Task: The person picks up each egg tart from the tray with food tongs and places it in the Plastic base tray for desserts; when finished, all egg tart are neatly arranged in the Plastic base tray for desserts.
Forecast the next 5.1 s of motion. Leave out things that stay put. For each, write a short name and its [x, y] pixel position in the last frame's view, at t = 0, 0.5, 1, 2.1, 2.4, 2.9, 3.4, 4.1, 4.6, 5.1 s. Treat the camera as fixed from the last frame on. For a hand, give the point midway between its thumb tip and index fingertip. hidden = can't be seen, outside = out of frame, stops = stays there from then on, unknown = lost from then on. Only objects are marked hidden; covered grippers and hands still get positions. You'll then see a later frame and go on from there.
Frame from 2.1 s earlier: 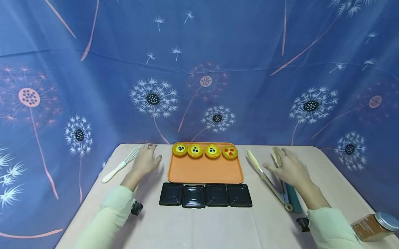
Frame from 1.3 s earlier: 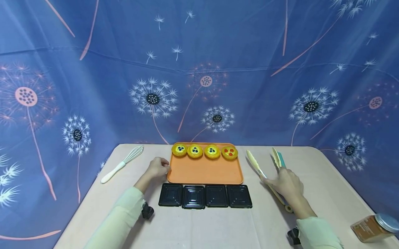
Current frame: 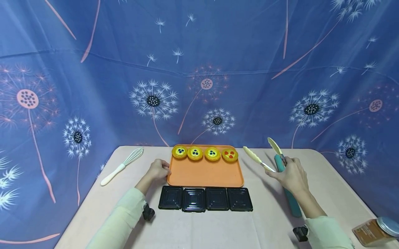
cream and steel food tongs: [277, 166] [268, 158] [259, 155] [257, 153] [260, 152] [271, 161] [280, 180] [277, 195] stops
egg tart with red fruit: [229, 155] [229, 155] [229, 155] [230, 150] [232, 149] [236, 158] [241, 177] [241, 194] stops
right hand: [281, 167] [268, 161] [260, 157] [258, 153] [260, 152] [271, 163] [280, 181] [278, 197] stops

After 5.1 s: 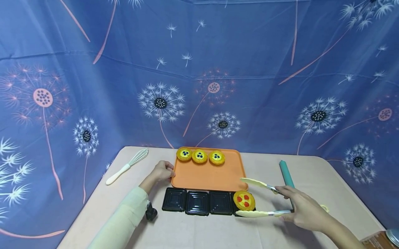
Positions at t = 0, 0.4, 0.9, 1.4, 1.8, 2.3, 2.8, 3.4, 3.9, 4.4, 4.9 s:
cream and steel food tongs: [282, 203] [282, 200] [280, 184] [256, 159] [248, 157] [242, 159] [240, 160] [245, 155] [250, 154] [252, 160] [258, 169]
egg tart with blueberries: [217, 158] [217, 158] [217, 158] [217, 158] [217, 158] [217, 158] [217, 158] [219, 152] [222, 152] [221, 161] [223, 171]
right hand: [281, 204] [281, 200] [278, 183] [257, 160] [249, 157] [244, 160] [243, 161] [246, 156] [251, 155] [253, 163] [258, 171]

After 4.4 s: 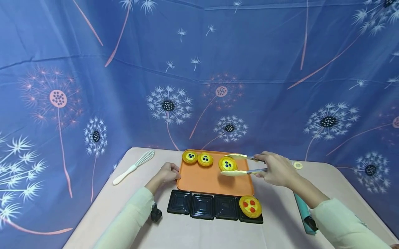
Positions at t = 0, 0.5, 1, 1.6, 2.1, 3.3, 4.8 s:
cream and steel food tongs: [259, 165] [266, 173] [266, 188] [261, 196] [260, 196] [267, 178] [227, 159]
egg tart with blueberries: [228, 165] [230, 175] [230, 191] [227, 202] stops
right hand: [260, 167] [265, 176] [265, 191] [261, 200] [259, 201] [264, 179] [229, 160]

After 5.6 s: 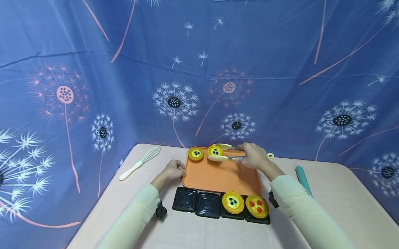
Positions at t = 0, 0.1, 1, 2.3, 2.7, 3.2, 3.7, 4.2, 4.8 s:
cream and steel food tongs: [239, 154] [242, 153] [250, 150] [241, 187] [239, 192] [240, 194] [241, 189] [241, 173] [226, 152]
egg tart with blueberries: [215, 152] [217, 151] [220, 150] [209, 196] [208, 200] stops
right hand: [241, 156] [243, 155] [250, 151] [241, 192] [239, 197] [239, 198] [240, 193] [240, 176] [226, 154]

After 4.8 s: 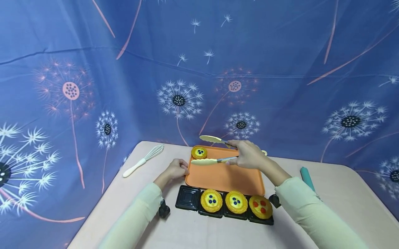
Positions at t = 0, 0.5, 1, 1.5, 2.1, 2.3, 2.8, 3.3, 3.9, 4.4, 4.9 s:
cream and steel food tongs: [230, 151] [226, 154] [222, 155] [222, 154] [228, 146] [231, 145] [233, 155] [229, 167] [221, 187] [218, 189] [218, 189]
egg tart with blueberries: [199, 153] [199, 153] [199, 153] [199, 152] [203, 143] [203, 142] [199, 154] [194, 168] [189, 191] [188, 194] [188, 195]
right hand: [230, 153] [226, 155] [223, 156] [223, 155] [228, 147] [231, 147] [233, 158] [229, 171] [220, 190] [217, 194] [217, 193]

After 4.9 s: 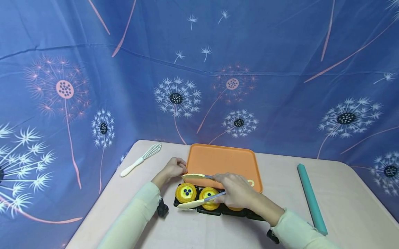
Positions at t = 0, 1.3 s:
cream and steel food tongs: [216, 187] [287, 176]
right hand: [215, 191] [289, 180]

